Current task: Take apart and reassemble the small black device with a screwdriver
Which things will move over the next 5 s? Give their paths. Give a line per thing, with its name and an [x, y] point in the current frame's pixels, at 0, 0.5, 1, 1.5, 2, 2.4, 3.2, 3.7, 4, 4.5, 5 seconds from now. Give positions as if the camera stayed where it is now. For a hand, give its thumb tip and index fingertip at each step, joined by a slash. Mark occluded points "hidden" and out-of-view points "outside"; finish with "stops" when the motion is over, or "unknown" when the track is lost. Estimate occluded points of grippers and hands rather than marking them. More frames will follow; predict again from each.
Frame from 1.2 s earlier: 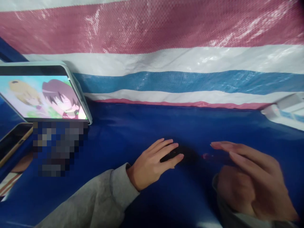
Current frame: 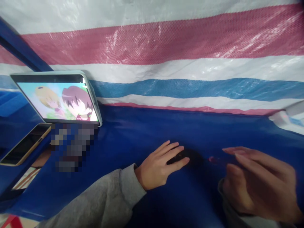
black computer mouse: [185, 158] [184, 157] [185, 157] [184, 157] [182, 153] [179, 145] [179, 138] stops
small screwdriver with clear and red handle: [216, 160] [215, 160] [215, 160] [213, 158] [226, 150] [199, 153] [196, 166] stops
left hand: [168, 162]/[188, 161] [167, 160]/[187, 160] [167, 161]/[187, 160] [171, 162]/[187, 160] [179, 163]/[183, 150] [173, 138]/[176, 136] [170, 141]/[173, 135] [170, 138]/[175, 134] [166, 139]/[176, 135] [169, 138]/[174, 137] [169, 139]/[173, 139]
right hand: [228, 162]/[236, 155] [233, 165]/[232, 154] [221, 161]/[235, 153] [213, 157]/[227, 146] [212, 144]/[212, 130] [196, 138]/[198, 133] [187, 140]/[186, 131] [184, 141]/[184, 132] stops

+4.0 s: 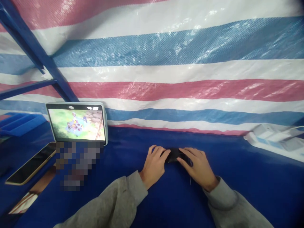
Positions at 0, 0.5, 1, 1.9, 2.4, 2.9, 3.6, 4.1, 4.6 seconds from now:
small screwdriver with clear and red handle: [190, 181] [190, 181] [190, 181] [190, 181] [190, 181] [190, 181] [190, 165] [204, 148] [198, 151]
left hand: [163, 156]/[172, 152] [166, 155]/[170, 154] [166, 155]/[170, 155] [166, 155]/[169, 157] [165, 155]/[171, 152] [170, 164]/[174, 152] [169, 159]/[175, 153] [169, 161]/[178, 155] [173, 165]/[180, 159]
right hand: [179, 158]/[179, 150] [179, 158]/[179, 150] [179, 159]/[179, 150] [180, 159]/[178, 149] [179, 159]/[178, 149] [179, 159]/[178, 149] [189, 150]/[185, 145] [205, 147]/[214, 135] [197, 153]/[204, 140]

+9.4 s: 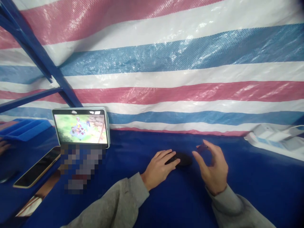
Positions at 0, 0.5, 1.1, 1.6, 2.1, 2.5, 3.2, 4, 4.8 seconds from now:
left hand: [175, 167]/[180, 161] [175, 166]/[180, 161] [175, 166]/[180, 161] [175, 166]/[180, 161] [174, 166]/[180, 161] [174, 167]/[180, 161] [174, 166]/[180, 161] [171, 166]/[181, 161] [167, 164]/[182, 161]
right hand: [195, 153]/[203, 141] [200, 152]/[206, 140] [197, 152]/[204, 141] [200, 152]/[205, 137] [200, 153]/[204, 141] stops

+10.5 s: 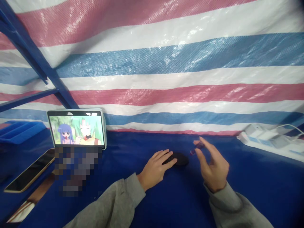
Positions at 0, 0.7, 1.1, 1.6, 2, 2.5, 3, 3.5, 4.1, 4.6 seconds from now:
black computer mouse: [175, 159] [175, 159] [172, 156] [169, 152] [171, 155] stops
small screwdriver with clear and red handle: [195, 150] [198, 149] [188, 154] [175, 167] [174, 171] stops
left hand: [165, 164]/[177, 160] [166, 164]/[177, 160] [166, 164]/[173, 154] [163, 151]/[166, 147] [164, 150]/[167, 149] [165, 151]/[168, 149] [164, 154]/[167, 153] [165, 156]/[168, 158] stops
right hand: [197, 150]/[199, 138] [200, 150]/[207, 137] [193, 151]/[198, 144] [179, 169]/[179, 166] [178, 166]/[180, 167] [176, 161]/[175, 148] stops

